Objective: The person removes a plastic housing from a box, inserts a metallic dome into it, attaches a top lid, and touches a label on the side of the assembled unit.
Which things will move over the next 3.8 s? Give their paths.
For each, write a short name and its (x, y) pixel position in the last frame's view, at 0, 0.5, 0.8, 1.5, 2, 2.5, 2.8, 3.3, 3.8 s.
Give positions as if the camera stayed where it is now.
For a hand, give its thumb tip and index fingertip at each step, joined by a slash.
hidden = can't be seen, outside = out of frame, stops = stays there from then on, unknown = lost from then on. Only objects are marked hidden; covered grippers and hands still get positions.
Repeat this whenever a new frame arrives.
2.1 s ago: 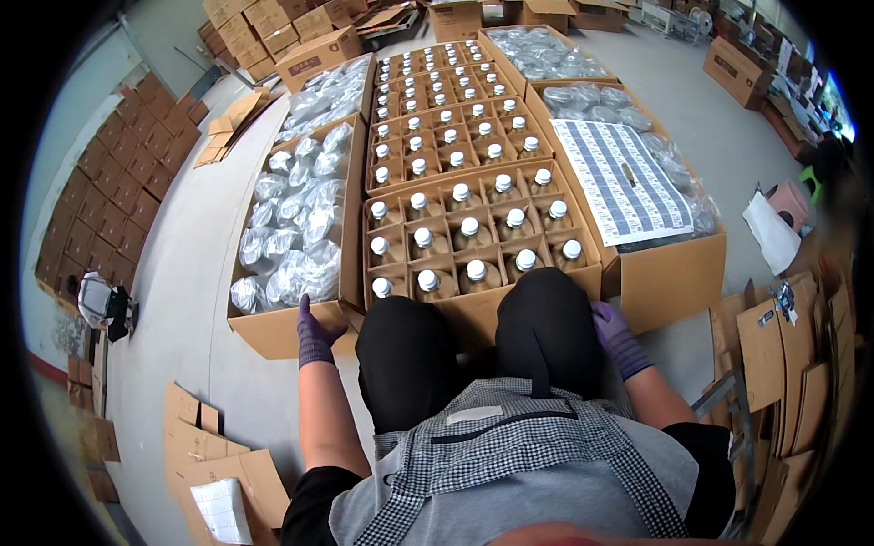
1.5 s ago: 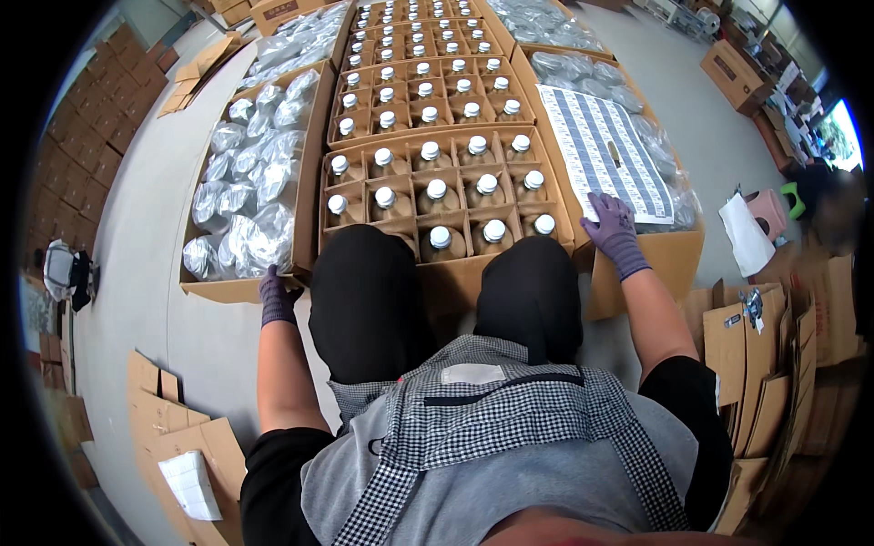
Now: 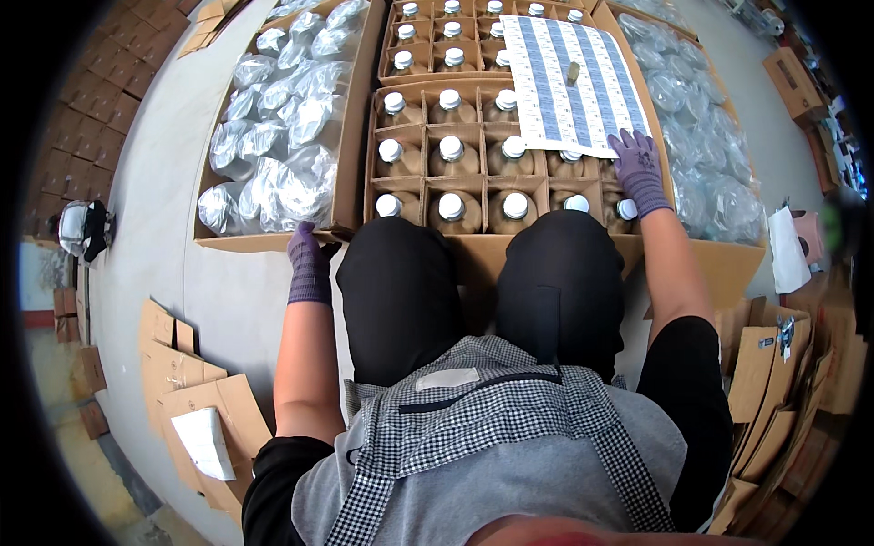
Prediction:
beige flask housing in clear plastic bag: (305, 186) (296, 200) (287, 258) (298, 348) (314, 350) (302, 350) (317, 343) (224, 327) (336, 350)
cardboard box of bagged flask housings: (283, 130) (279, 163) (279, 206) (258, 295) stops
left hand: (308, 221)/(311, 225) (308, 229)/(308, 230) (308, 292)/(310, 291) (318, 341)/(297, 320) (325, 321)/(316, 318) (305, 306)/(311, 310) (298, 364)/(292, 366) (181, 363)/(198, 360) (241, 381)/(232, 317)
right hand: (620, 161)/(613, 136) (605, 187)/(610, 153) (590, 291)/(592, 259) (595, 267)/(592, 234) (599, 265)/(596, 234) (611, 271)/(608, 242) (603, 267)/(600, 237) (518, 300)/(511, 253) (463, 442)/(388, 214)

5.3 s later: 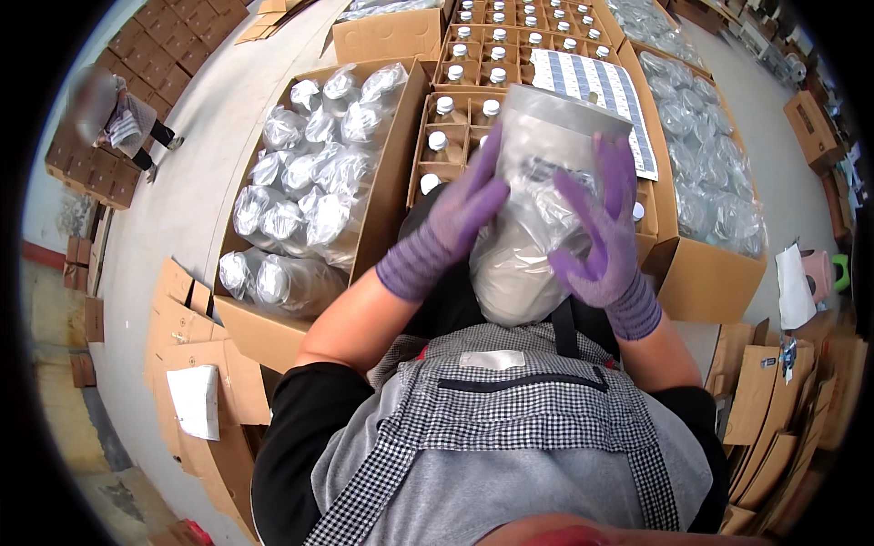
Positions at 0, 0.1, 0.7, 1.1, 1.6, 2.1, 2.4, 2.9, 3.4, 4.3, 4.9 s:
beige flask housing in clear plastic bag: (544, 205) (549, 200) (532, 198) (570, 161) (577, 178) (567, 206) (578, 203) (559, 214) (538, 224) (550, 217) (581, 227)
round gray screw-on lid: (568, 109) (574, 111) (536, 141) (576, 127) (564, 129) (545, 154) (561, 148) (551, 160) (543, 163) (554, 153) (560, 153)
left hand: (496, 188)/(497, 135) (477, 199)/(482, 178) (503, 126)/(519, 149) (507, 108)/(526, 114) (521, 113)/(532, 130) (554, 192)/(553, 138) (591, 175)/(589, 132) (501, 132)/(515, 145) (497, 131)/(520, 153) (580, 187)/(587, 147) (571, 197)/(564, 144)
right hand: (552, 244)/(556, 180) (557, 293)/(556, 238) (630, 229)/(625, 186) (644, 168)/(572, 99) (594, 150)/(578, 133) (557, 126)/(529, 122) (562, 114)/(547, 116) (598, 122)/(568, 151) (541, 174)/(546, 172) (527, 105)/(507, 126) (552, 101)/(537, 122)

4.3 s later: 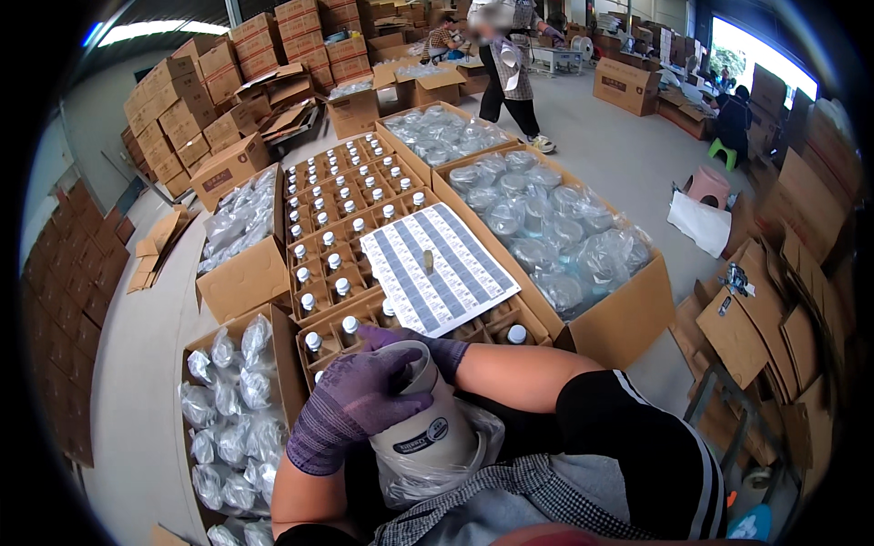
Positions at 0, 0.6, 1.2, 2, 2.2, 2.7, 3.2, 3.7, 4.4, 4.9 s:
beige flask housing in clear plastic bag: (423, 430) (443, 436) (421, 435) (421, 435) (421, 435) (421, 435) (421, 435) (421, 435) (432, 428) (427, 447)
round gray screw-on lid: (399, 369) (395, 382) (307, 322) (344, 294) (358, 310) (343, 304) (390, 368) hidden hidden hidden
silver domed vacuum flask liner: hidden hidden hidden hidden hidden hidden hidden (275, 348) (368, 313) (384, 383)
left hand: (424, 404)/(414, 360) (416, 428)/(393, 374) (307, 323)/(317, 311) (365, 328)/(334, 294) (378, 344)/(356, 300) (375, 337)/(339, 294) (355, 417)/(350, 409) (260, 318)/(238, 294) (398, 404)/(329, 302) (369, 441)/(370, 328)
right hand: (359, 330)/(356, 356) (366, 336)/(368, 357) (328, 330)/(319, 295) (343, 293)/(337, 277) (352, 298)/(353, 268) (343, 313)/(336, 278) (369, 335)/(357, 294) (372, 337)/(333, 343) (425, 340)/(401, 274) (438, 395)/(428, 327)

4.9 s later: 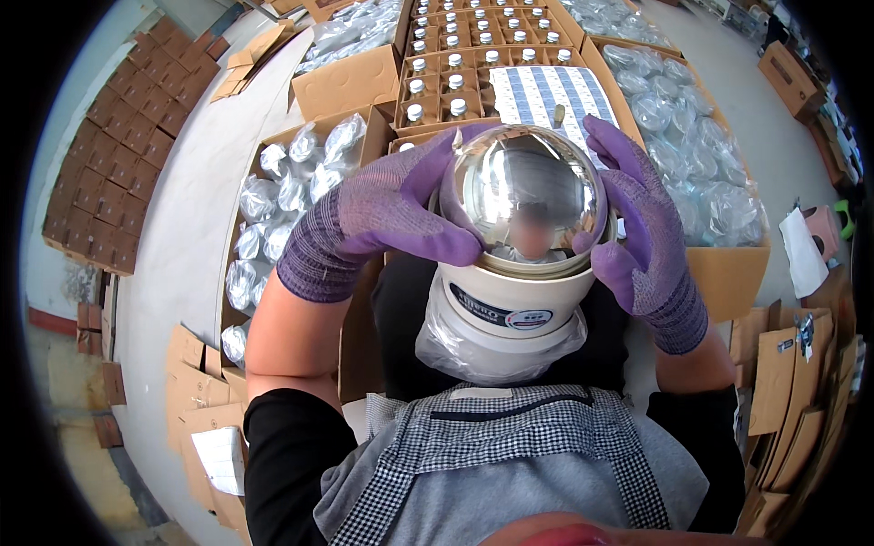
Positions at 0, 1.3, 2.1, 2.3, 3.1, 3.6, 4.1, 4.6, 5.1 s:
beige flask housing in clear plastic bag: (512, 300) (493, 299) (491, 306) (484, 311) (483, 294) (488, 285) (500, 285) (484, 280) (497, 287)
round gray screw-on lid: hidden (534, 150) (488, 202) (472, 189) (470, 182) (471, 182) (510, 178) (468, 171) (510, 181)
silver domed vacuum flask liner: (523, 195) (470, 235) hidden hidden hidden hidden hidden hidden hidden
left hand: (478, 261)/(514, 133) (474, 243)/(455, 122) (401, 344)/(474, 201) (401, 313)/(459, 178) (408, 209)/(438, 172) (406, 223)/(442, 163) (499, 178)/(489, 163) (378, 137)/(447, 141) (488, 203)/(509, 169)
right hand: (569, 243)/(582, 162) (533, 174)/(534, 147) (602, 149)/(511, 118) (542, 129)/(486, 116) (535, 120)/(478, 126) (536, 148)/(497, 136) (512, 130)/(464, 144) (525, 138)/(482, 137) (496, 127)/(440, 132)

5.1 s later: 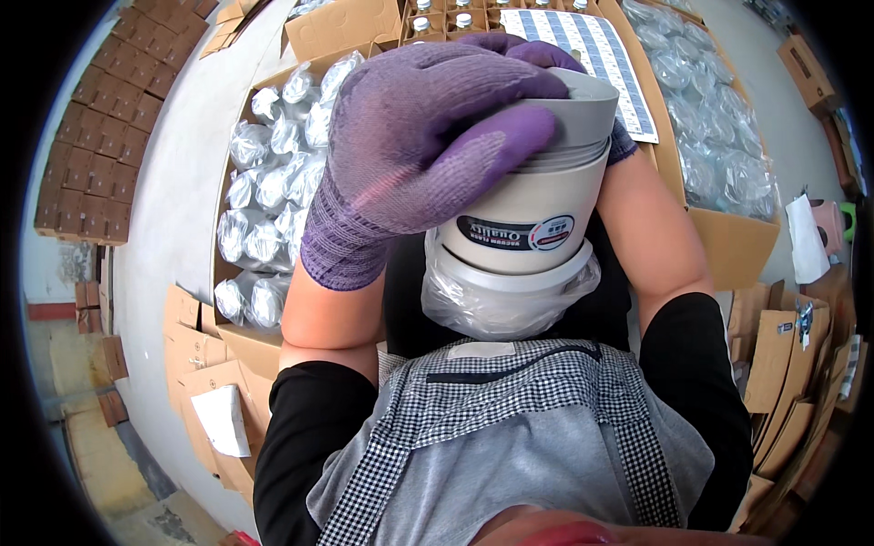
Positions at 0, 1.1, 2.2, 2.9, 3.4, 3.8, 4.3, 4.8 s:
beige flask housing in clear plastic bag: (516, 229) (501, 219) (485, 220) (490, 217) (515, 271) (513, 222) (482, 228) (510, 229)
round gray screw-on lid: (539, 109) (509, 106) (466, 109) (480, 104) (479, 107) (534, 109) (482, 116) (530, 109)
left hand: (525, 125)/(546, 90) (475, 78)/(480, 80) (350, 81)/(450, 67) (430, 108)/(451, 83) (627, 161)/(553, 115) (462, 100)/(494, 62) (436, 95)/(466, 66) (443, 81)/(495, 88)
right hand: (521, 52)/(453, 57) (548, 43)/(509, 73) (572, 87)/(495, 77) (534, 46)/(490, 59) (571, 71)/(507, 74) (577, 38)/(511, 33) (597, 57)/(514, 77) (583, 42)/(529, 61)

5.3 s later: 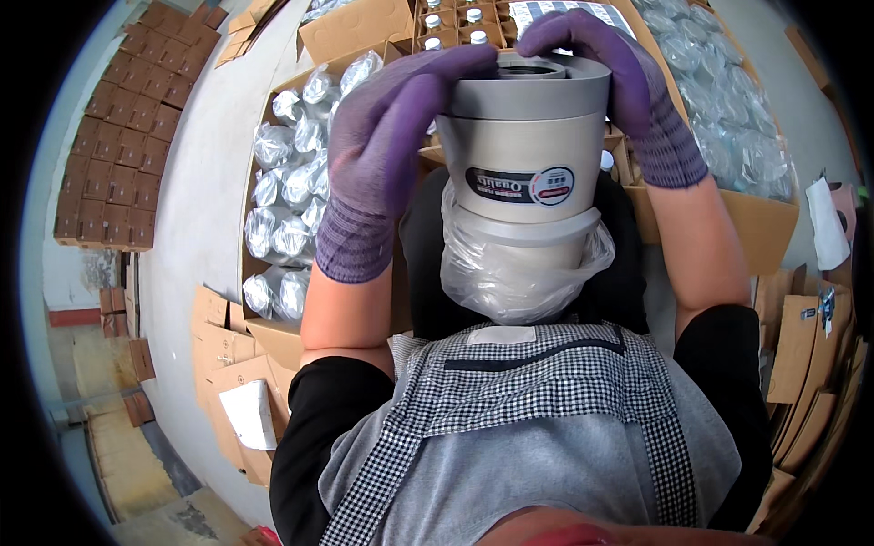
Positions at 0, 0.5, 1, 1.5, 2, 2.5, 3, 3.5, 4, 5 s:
beige flask housing in clear plastic bag: (523, 191) (527, 199) (529, 211) (547, 255) (642, 313) (628, 315) (609, 245) hidden hidden hidden
round gray screw-on lid: (524, 82) (529, 90) (553, 100) (577, 136) (782, 315) (745, 329) (694, 196) hidden hidden hidden
small metal blade tool: (578, 46) (578, 46) (578, 46) (578, 46) (578, 46) (578, 46) (578, 46) (579, 57) (631, 144) (590, 213)
left hand: (435, 73)/(478, 55) (382, 69)/(475, 57) (523, 93)/(532, 85) (470, 129)/(499, 112) (561, 246)/(559, 230) (540, 283)/(534, 255) (519, 227)/(520, 196) unknown
right hand: (565, 39)/(528, 53) (598, 44)/(557, 83) (534, 53)/(510, 61) (651, 81)/(586, 84) (758, 323)/(774, 283) (737, 316)/(740, 293) (700, 184)/(681, 168) (586, 54)/(576, 48) (642, 150)/(624, 133) (559, 238)/(596, 226)

